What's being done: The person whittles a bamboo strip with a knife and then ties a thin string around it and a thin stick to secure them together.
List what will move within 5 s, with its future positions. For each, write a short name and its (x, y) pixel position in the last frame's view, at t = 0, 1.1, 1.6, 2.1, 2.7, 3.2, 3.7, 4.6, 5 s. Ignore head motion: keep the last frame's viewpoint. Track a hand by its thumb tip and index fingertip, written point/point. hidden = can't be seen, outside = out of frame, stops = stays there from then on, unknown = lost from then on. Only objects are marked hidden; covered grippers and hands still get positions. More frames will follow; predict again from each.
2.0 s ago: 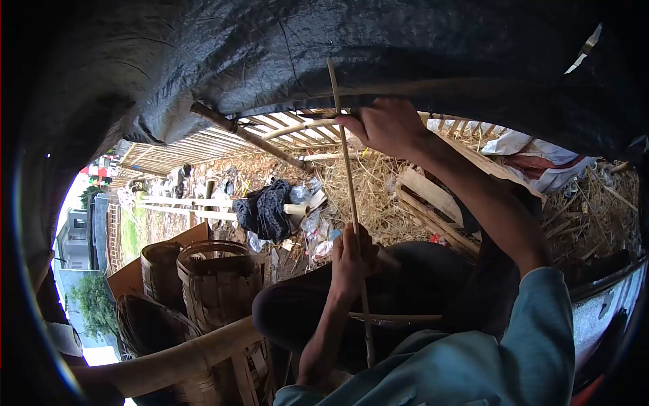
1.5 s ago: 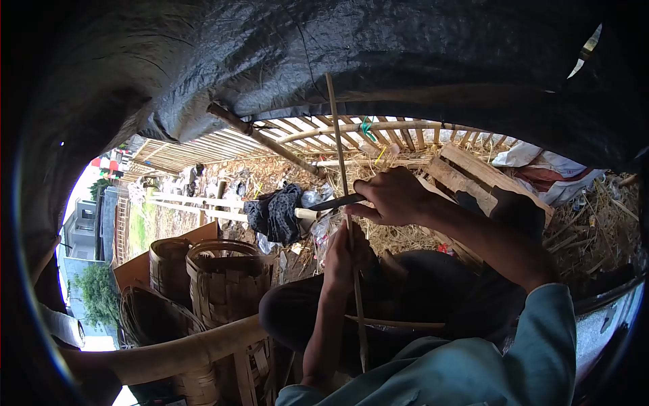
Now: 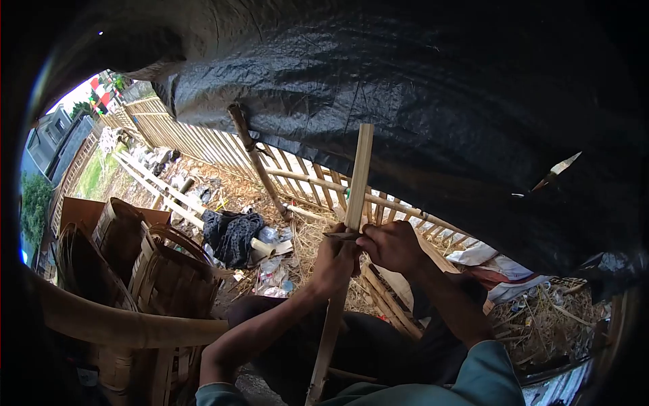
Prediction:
long flat bamboo strip: (346, 264) (343, 268) (342, 270) (343, 265) (338, 263) (332, 261) (328, 264) (366, 241) (338, 220)
small knife with purple handle: (353, 235) (373, 157) (374, 155) (369, 187) (369, 138) (365, 175) (361, 215) (399, 183) (337, 249)
left hand: (358, 234)/(361, 240) (352, 230)/(351, 240) (351, 226)/(349, 236) (352, 226)/(351, 237) (346, 223)/(347, 233) (341, 223)/(343, 238) (338, 217)/(337, 223) (350, 307)/(354, 322) (322, 275)/(335, 291)
right hand: (354, 242)/(370, 241) (372, 164)/(378, 165) (371, 166)/(378, 166) (367, 173)/(373, 173) (369, 141)/(376, 145) (412, 114)/(423, 134) (351, 226)/(347, 236) (381, 189)/(382, 197) (344, 254)/(355, 253)

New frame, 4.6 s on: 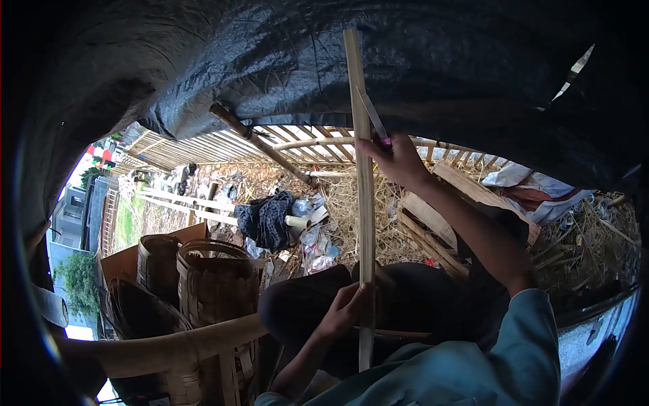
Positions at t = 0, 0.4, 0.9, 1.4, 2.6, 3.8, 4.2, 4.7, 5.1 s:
long flat bamboo strip: (366, 201) (324, 191) (325, 208) (324, 211) (330, 212) (331, 209) (318, 211) (324, 204) (324, 205)
small knife with purple handle: (379, 128) (329, 223) (335, 252) (334, 252) (335, 249) (336, 213) (332, 233) (330, 239) (324, 211)
left hand: (363, 279)/(374, 292) (323, 254)/(341, 267) (330, 258)/(344, 264) (335, 258)/(343, 262) (329, 251)/(342, 264) (333, 253)/(346, 270) (323, 243)/(334, 241) (344, 244)/(337, 255) (334, 240)/(333, 260)
right hand: (359, 142)/(366, 149) (335, 228)/(351, 221) (339, 259)/(357, 246) (336, 259)/(358, 240) (340, 255)/(359, 241) (340, 218)/(361, 213) (336, 239)/(355, 228) (335, 242)/(353, 232) (330, 217)/(348, 212)

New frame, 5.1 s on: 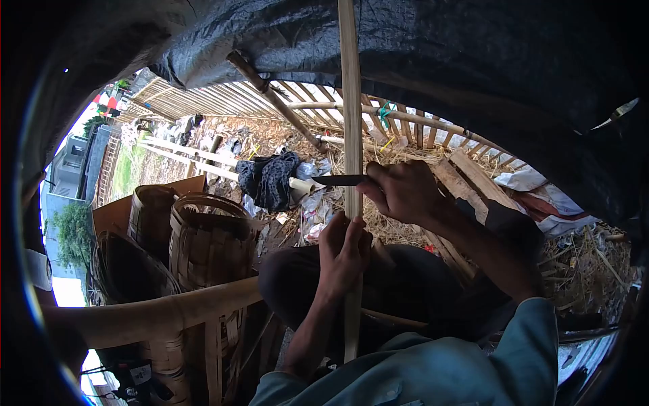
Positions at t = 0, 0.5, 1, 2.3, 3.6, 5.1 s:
small knife with purple handle: (352, 180) (348, 210) (353, 163) (353, 199) (353, 205) (361, 177)
right hand: (359, 188)/(379, 185) (356, 216)/(372, 206) (363, 170)/(376, 165) (363, 206)/(371, 201) (364, 211)/(379, 201) (366, 186)/(386, 181)

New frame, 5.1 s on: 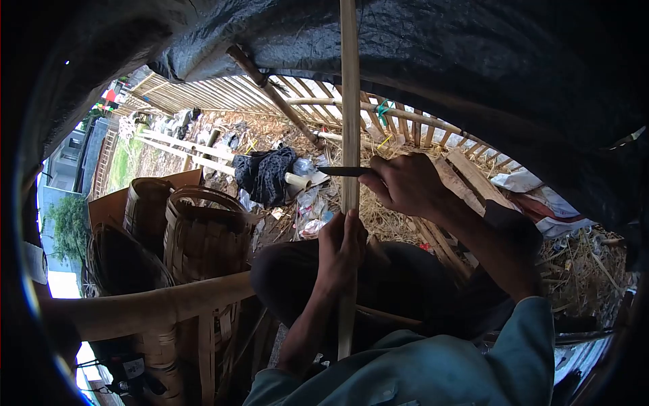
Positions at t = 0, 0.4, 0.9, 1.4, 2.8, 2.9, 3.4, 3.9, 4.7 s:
long flat bamboo strip: (351, 167) (351, 170) (351, 166) (351, 169) (369, 168) (368, 168) (370, 171) (368, 180) (369, 183)
small knife with purple handle: (357, 172) (348, 210) (358, 170) (353, 177) (387, 117) (383, 126) (379, 139) (378, 99) (389, 137)
left hand: (353, 210)/(359, 230) (349, 210)/(358, 232) (348, 209)/(358, 229) (359, 212)/(357, 226) (366, 213)/(374, 234) (363, 213)/(372, 234) (366, 214)/(375, 238) (365, 217)/(372, 235) (364, 221)/(373, 240)
right hand: (361, 180)/(382, 176) (357, 216)/(375, 205) (368, 178)/(382, 178) (358, 183)/(378, 181) (391, 127)/(401, 132) (389, 135)/(398, 136) (386, 147)/(387, 136) (385, 106)/(393, 104) (394, 143)/(400, 134)

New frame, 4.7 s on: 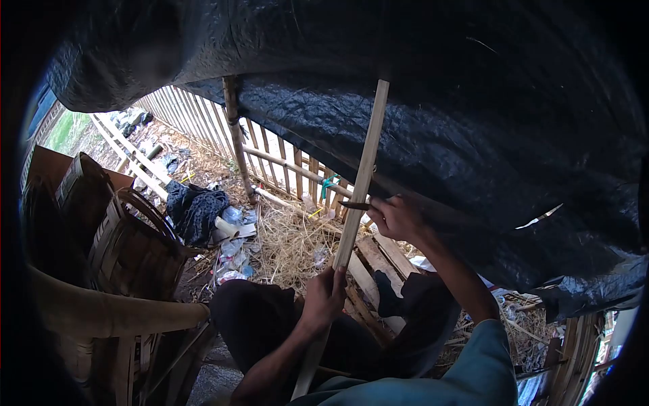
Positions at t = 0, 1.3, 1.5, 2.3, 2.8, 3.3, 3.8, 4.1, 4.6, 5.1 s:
long flat bamboo strip: (348, 239) (351, 233) (352, 235) (349, 236) (342, 235) (334, 223) (335, 224) (334, 223) (327, 220) (336, 221)
small knife with purple handle: (365, 207) (400, 178) (398, 178) (381, 194) (347, 221) (355, 219) (334, 240) (332, 240) (327, 241) (357, 195)
left hand: (341, 267)/(342, 285) (344, 269)/(343, 286) (344, 269)/(344, 287) (344, 269)/(342, 286) (333, 258)/(338, 281) (322, 238)/(337, 253) (322, 239)/(328, 259) (326, 240)/(329, 260) (325, 244)/(323, 257) (334, 243)/(333, 261)
right hand: (370, 212)/(372, 207) (404, 179)/(389, 193) (397, 182)/(385, 196) (376, 213)/(390, 197) (360, 230)/(355, 230) (362, 228)/(358, 213) (344, 249)/(344, 241) (341, 248)/(347, 246) (334, 247)/(344, 243) (363, 203)/(367, 207)

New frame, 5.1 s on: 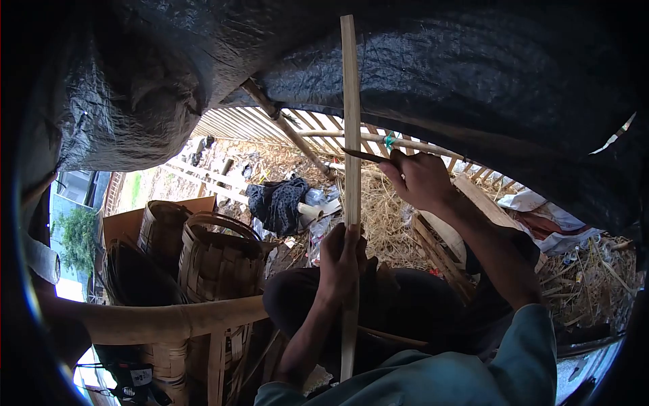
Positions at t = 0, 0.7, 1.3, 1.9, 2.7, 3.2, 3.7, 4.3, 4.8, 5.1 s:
small knife with purple handle: (377, 159) (364, 204) (356, 228) (358, 219) (363, 210) (359, 231) (360, 230) (360, 225) (372, 164) (360, 205)
left hand: (354, 223)/(359, 241) (357, 232)/(369, 230) (360, 234)/(365, 229) (359, 231)/(368, 235) (326, 224)/(356, 226) (350, 228)/(361, 240) (358, 229)/(366, 233) (362, 240)/(359, 239) (364, 226)/(366, 240) (354, 223)/(361, 229)
right hand: (383, 167)/(397, 168) (373, 214)/(387, 207) (364, 238)/(376, 226) (369, 228)/(383, 214) (372, 220)/(386, 205) (368, 240)/(381, 234) (365, 238)/(385, 232) (359, 234)/(386, 224) (375, 173)/(393, 176) (364, 211)/(383, 207)

